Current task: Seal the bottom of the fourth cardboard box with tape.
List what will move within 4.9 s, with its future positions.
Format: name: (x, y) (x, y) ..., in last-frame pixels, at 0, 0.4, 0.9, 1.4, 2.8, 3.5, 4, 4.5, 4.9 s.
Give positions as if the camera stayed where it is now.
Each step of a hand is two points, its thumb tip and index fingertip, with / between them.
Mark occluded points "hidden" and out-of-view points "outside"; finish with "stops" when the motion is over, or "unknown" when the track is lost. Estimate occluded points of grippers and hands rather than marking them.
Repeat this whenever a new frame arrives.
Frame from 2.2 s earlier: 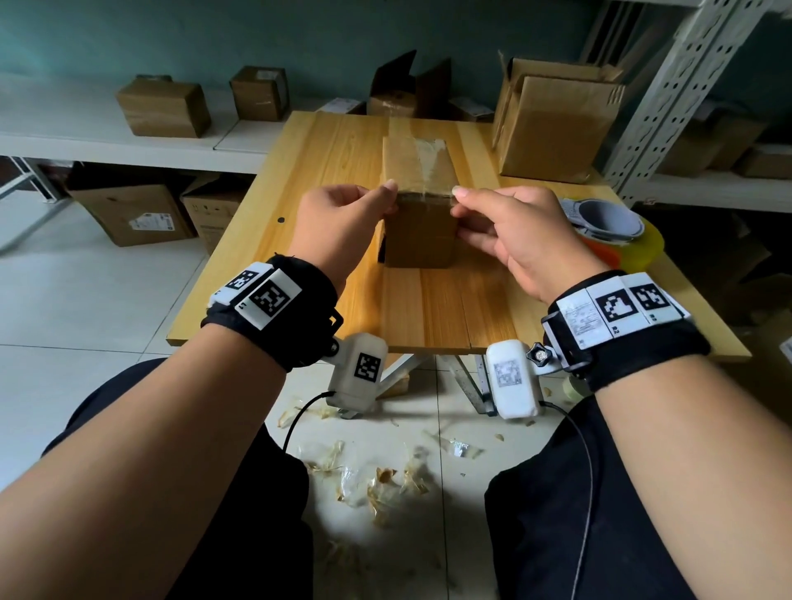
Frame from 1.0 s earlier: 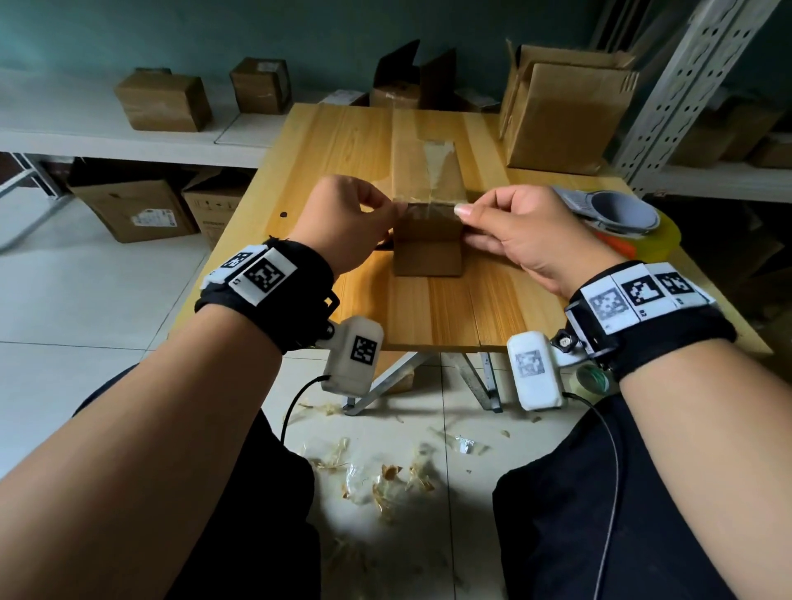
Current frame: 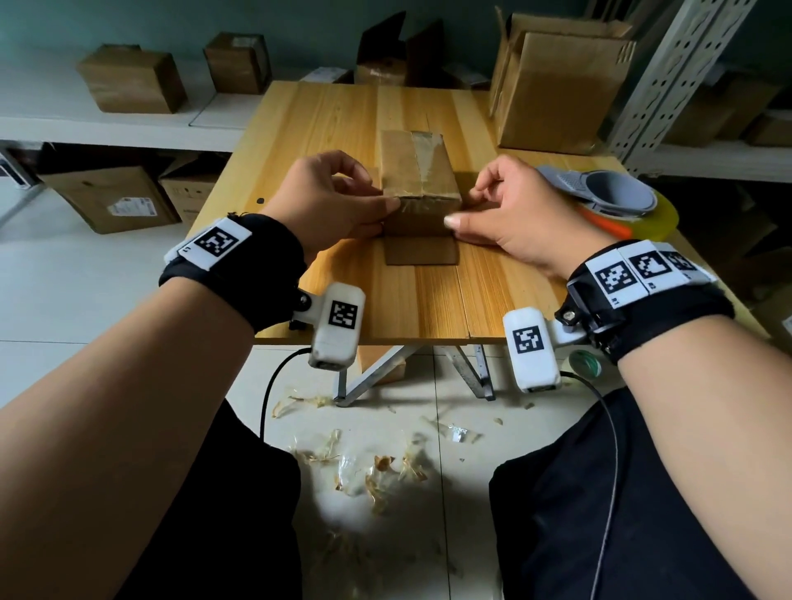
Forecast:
small cardboard box: (420, 198) (416, 207) (407, 216) (408, 218) (421, 191) (439, 156) (403, 208) (391, 196) (399, 174)
left hand: (391, 204)/(373, 189) (431, 199)/(410, 183) (423, 221)/(401, 198) (386, 231)/(396, 201) (409, 167)/(339, 163) (404, 123)/(372, 110) (431, 228)/(404, 148) (421, 220)/(365, 130) (402, 181)/(345, 145)
right hand: (449, 220)/(464, 197) (431, 228)/(438, 176) (431, 237)/(432, 185) (449, 237)/(432, 197) (473, 137)/(501, 113) (518, 106)/(507, 140) (475, 117)/(482, 132) (435, 165)/(439, 192) (447, 172)/(452, 155)

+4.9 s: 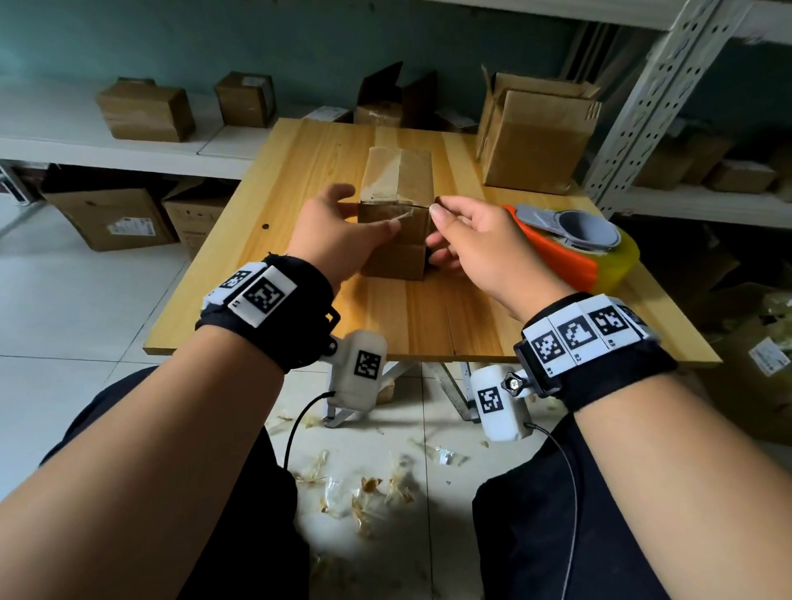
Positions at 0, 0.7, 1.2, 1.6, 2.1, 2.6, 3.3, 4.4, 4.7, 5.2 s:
small cardboard box: (396, 213) (415, 199) (406, 174) stops
orange tape dispenser with tape roll: (578, 247) (578, 247) (546, 240) (551, 232) (549, 228) (493, 224) (469, 226) (464, 228) (454, 239) (453, 244)
left hand: (397, 215)/(347, 181) (394, 181)/(411, 199) (506, 234)/(486, 223) (502, 213)/(489, 222) (475, 162)/(466, 215) (416, 158)/(423, 186) (407, 207)/(414, 206) (407, 199)/(419, 197) (400, 201)/(412, 204) (392, 203)/(404, 212)
right hand: (437, 208)/(442, 193) (531, 201)/(522, 189) (517, 247)/(555, 217) (525, 222)/(547, 203) (529, 206)/(539, 188) (497, 177)/(485, 189) (489, 185)/(474, 211) (458, 225)/(470, 200) (446, 230)/(464, 207) (441, 238)/(454, 207)

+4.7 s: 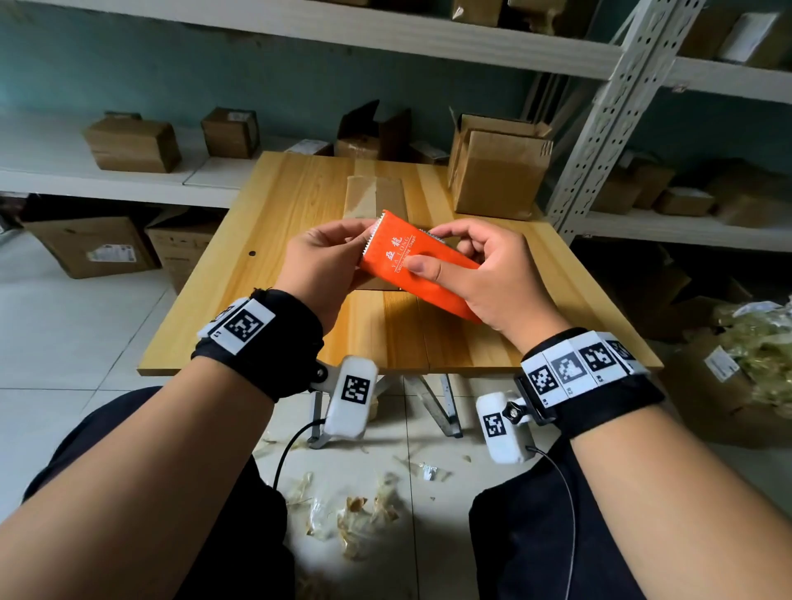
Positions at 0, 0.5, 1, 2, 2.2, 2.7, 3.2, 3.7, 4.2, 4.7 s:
orange tape dispenser with tape roll: (421, 265) (421, 269) (457, 287) (487, 278) (504, 263) (546, 273) stops
strip of clear tape: hidden hidden (379, 243) (431, 272) (486, 281) (378, 221) (382, 253) (400, 239) (375, 231) (366, 225)
left hand: (376, 231)/(387, 234) (369, 233)/(379, 240) (350, 232)/(353, 236) (429, 270)/(428, 270) (467, 301)/(475, 306) (385, 189)/(386, 200) (343, 193)/(358, 219) (362, 222)/(366, 216) (347, 209)/(339, 185) (324, 197)/(318, 196)
right hand: (416, 256)/(433, 236) (412, 264)/(423, 235) (452, 291)/(456, 258) (464, 274)/(493, 248) (475, 269)/(505, 245) (428, 239)/(405, 267) (409, 272)/(401, 252) (438, 253)/(441, 249) (407, 262)/(416, 245) (416, 228)/(446, 181)

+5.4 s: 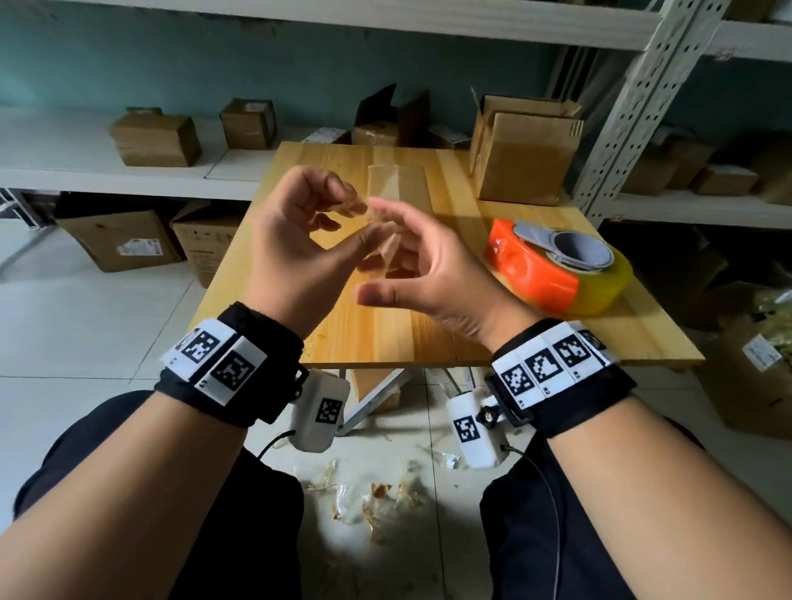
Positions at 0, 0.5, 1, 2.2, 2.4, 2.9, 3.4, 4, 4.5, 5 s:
small cardboard box: (398, 193) (398, 193) (398, 193) (398, 193) (398, 193) (398, 193) (398, 193) (398, 193) (398, 193) (418, 213)
strip of clear tape: (381, 238) (368, 213) (389, 198) (402, 203) (405, 207) (399, 213) (397, 231) (402, 240) stops
left hand: (385, 227)/(346, 204) (340, 195)/(306, 183) (333, 182)/(320, 191) (361, 188)/(356, 198) (365, 195)/(361, 208) (358, 206)/(358, 204) (361, 229)/(362, 225) (369, 223)/(360, 230) (373, 218)/(367, 227) (373, 222)/(372, 226)
right hand: (358, 297)/(373, 210) (418, 217)/(407, 215) (449, 189)/(438, 195) (456, 189)/(453, 201) (453, 193)/(451, 200) (445, 193)/(471, 177) (440, 214)/(462, 198) (436, 233)/(445, 217) (442, 237)/(440, 220) (444, 238)/(437, 243)

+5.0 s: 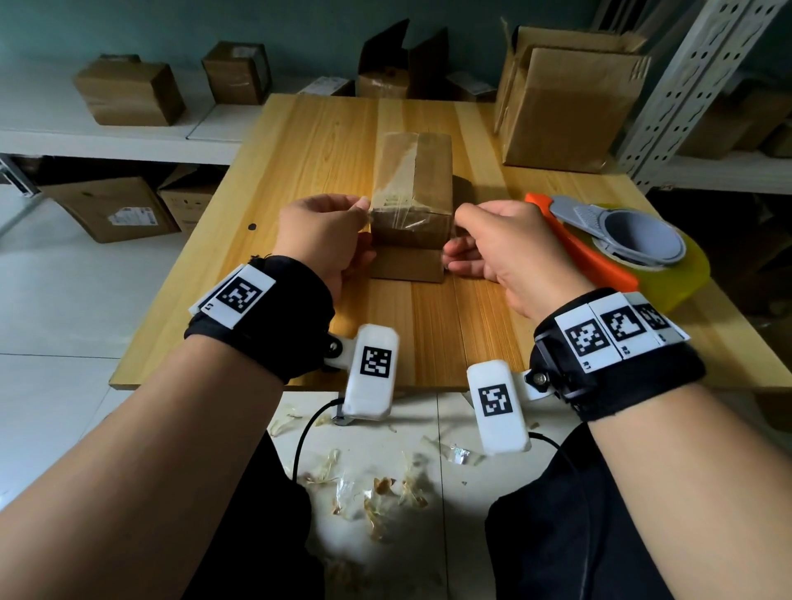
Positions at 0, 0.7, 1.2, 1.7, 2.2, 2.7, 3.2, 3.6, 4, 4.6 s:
small cardboard box: (411, 208) (417, 212) (414, 226) (414, 230) (411, 234) (412, 238) (411, 239) (430, 215) (477, 193) (436, 173)
strip of clear tape: (411, 219) (418, 212) (419, 225) (421, 229) (417, 240) (418, 245) (415, 239) (432, 199) (456, 176) (476, 152)
left hand: (369, 197)/(368, 202) (363, 175)/(366, 212) (389, 203)/(379, 232) (389, 219)/(377, 236) (392, 240)/(376, 249) (390, 245)/(374, 254) (393, 241)/(363, 249) (401, 213)/(374, 183) (430, 216)/(417, 205) (450, 177)/(349, 110)
right hand: (460, 219)/(450, 224) (469, 191)/(461, 217) (461, 211)/(458, 244) (462, 232)/(459, 246) (455, 251)/(460, 254) (451, 263)/(460, 263) (446, 255)/(473, 238) (469, 201)/(477, 165) (455, 193)/(496, 122) (511, 142)/(496, 118)

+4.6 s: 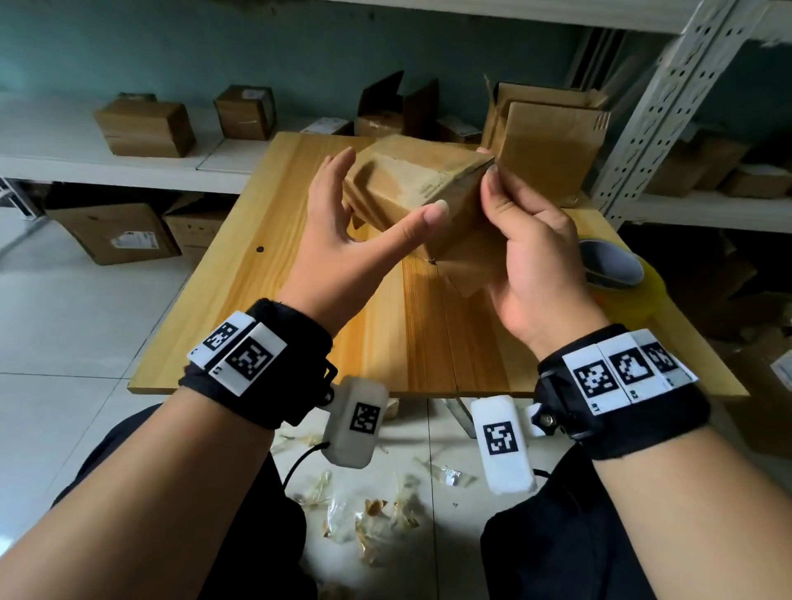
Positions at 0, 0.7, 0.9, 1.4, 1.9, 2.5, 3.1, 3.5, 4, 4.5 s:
small cardboard box: (427, 204) (416, 198) (425, 199) (447, 218) (429, 227) (441, 215) (426, 220) (427, 238) (416, 244) (421, 251)
left hand: (438, 208)/(354, 151) (441, 229)/(296, 152) (437, 221)/(347, 164) (446, 225)/(378, 197) (442, 219)/(362, 163) (444, 255)/(392, 156) (368, 177)/(349, 154) (396, 195)/(382, 198) (376, 207)/(368, 196) (405, 207)/(377, 208)
right hand: (489, 181)/(477, 161) (510, 176)/(521, 147) (524, 181)/(522, 152) (536, 179)/(511, 158) (522, 198)/(489, 174) (446, 203)/(499, 179) (500, 175)/(477, 210) (450, 198)/(502, 169) (450, 209)/(482, 176) (422, 226)/(467, 204)

